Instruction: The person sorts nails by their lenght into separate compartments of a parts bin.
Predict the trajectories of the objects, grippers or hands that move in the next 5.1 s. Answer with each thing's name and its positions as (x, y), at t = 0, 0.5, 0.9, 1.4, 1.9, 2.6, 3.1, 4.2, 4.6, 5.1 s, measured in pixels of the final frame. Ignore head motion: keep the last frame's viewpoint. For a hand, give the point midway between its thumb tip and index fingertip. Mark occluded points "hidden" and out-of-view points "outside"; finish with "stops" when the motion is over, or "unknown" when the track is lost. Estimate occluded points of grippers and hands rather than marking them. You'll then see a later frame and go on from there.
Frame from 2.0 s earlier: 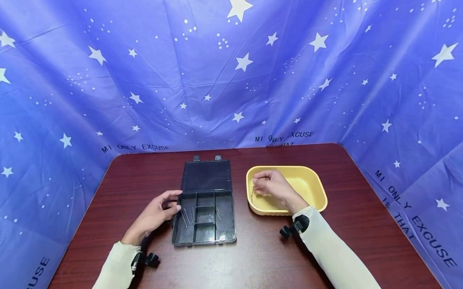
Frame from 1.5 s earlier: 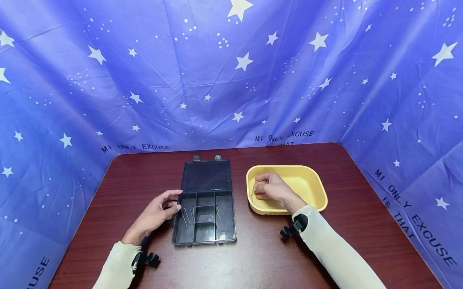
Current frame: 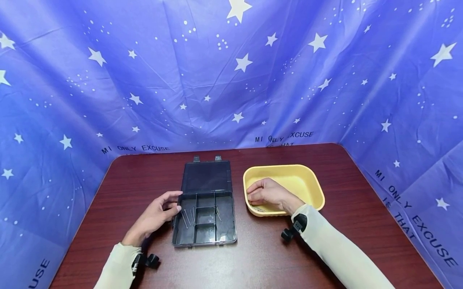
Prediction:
short brass nail: hidden hidden hidden (254, 188) (264, 165) (267, 159) (251, 165) (218, 195) (224, 196) (219, 212)
right hand: (250, 198) (251, 199) (252, 195) (257, 184) (268, 161) (270, 154) (254, 160) (218, 190) (225, 192) (230, 189)

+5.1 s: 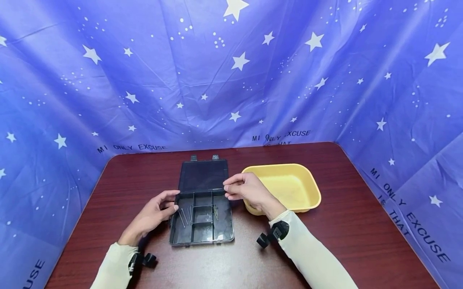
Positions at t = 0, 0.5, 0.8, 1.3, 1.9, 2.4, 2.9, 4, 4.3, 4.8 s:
right hand: (227, 188) (237, 181) (245, 179) (254, 183) (255, 199) (255, 202) (254, 207) (256, 207) (256, 203) (262, 186)

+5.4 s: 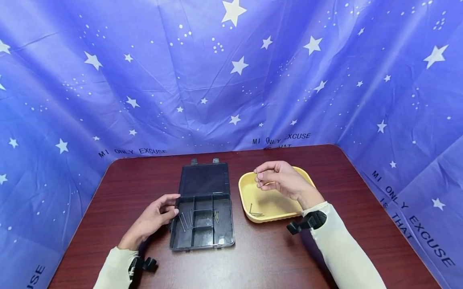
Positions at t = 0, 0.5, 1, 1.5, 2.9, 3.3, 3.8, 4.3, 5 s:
long silver nail: (258, 178) (258, 162) (256, 161) (237, 175) (190, 215) stops
right hand: (260, 175) (261, 159) (258, 158) (238, 169) (192, 208) (194, 205) (204, 197) (223, 186) (248, 187)

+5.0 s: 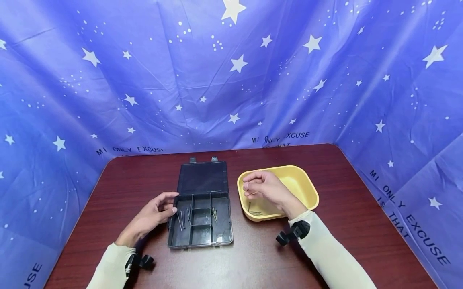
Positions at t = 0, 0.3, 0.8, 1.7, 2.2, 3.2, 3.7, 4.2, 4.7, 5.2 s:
yellow plastic tray: (278, 193) (278, 193) (278, 193) (278, 193) (278, 193) (277, 193) (276, 194) (272, 198) stops
right hand: (247, 186) (252, 196) (253, 206) (256, 213) (252, 212) (252, 209) (249, 209) (244, 214) (244, 216) (247, 206)

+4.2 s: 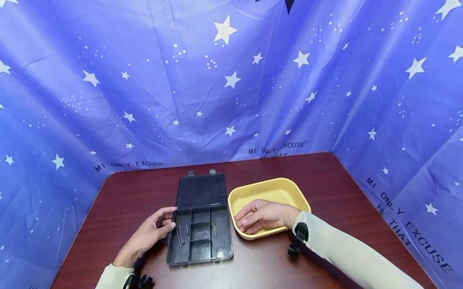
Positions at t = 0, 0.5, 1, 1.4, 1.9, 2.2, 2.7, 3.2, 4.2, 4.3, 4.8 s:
long silver nail: hidden hidden (242, 218) (246, 208) (255, 184) (259, 175) (259, 174) (252, 174) (196, 208) (191, 213) (181, 229)
right hand: (242, 225) (242, 227) (245, 216) (249, 206) (258, 182) (262, 173) (261, 171) (256, 172) (198, 206) (192, 210) (182, 225)

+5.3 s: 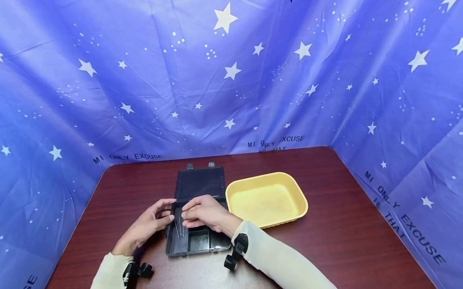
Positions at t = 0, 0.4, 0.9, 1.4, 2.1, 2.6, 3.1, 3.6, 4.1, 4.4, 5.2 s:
short brass nail: hidden hidden hidden hidden hidden hidden (247, 232) (248, 231) (250, 226) (254, 214) (246, 188)
right hand: (184, 216) (203, 203) (233, 202) (244, 218) (244, 219) (249, 227) (251, 231) (251, 229) (249, 219) (251, 207) (251, 183)

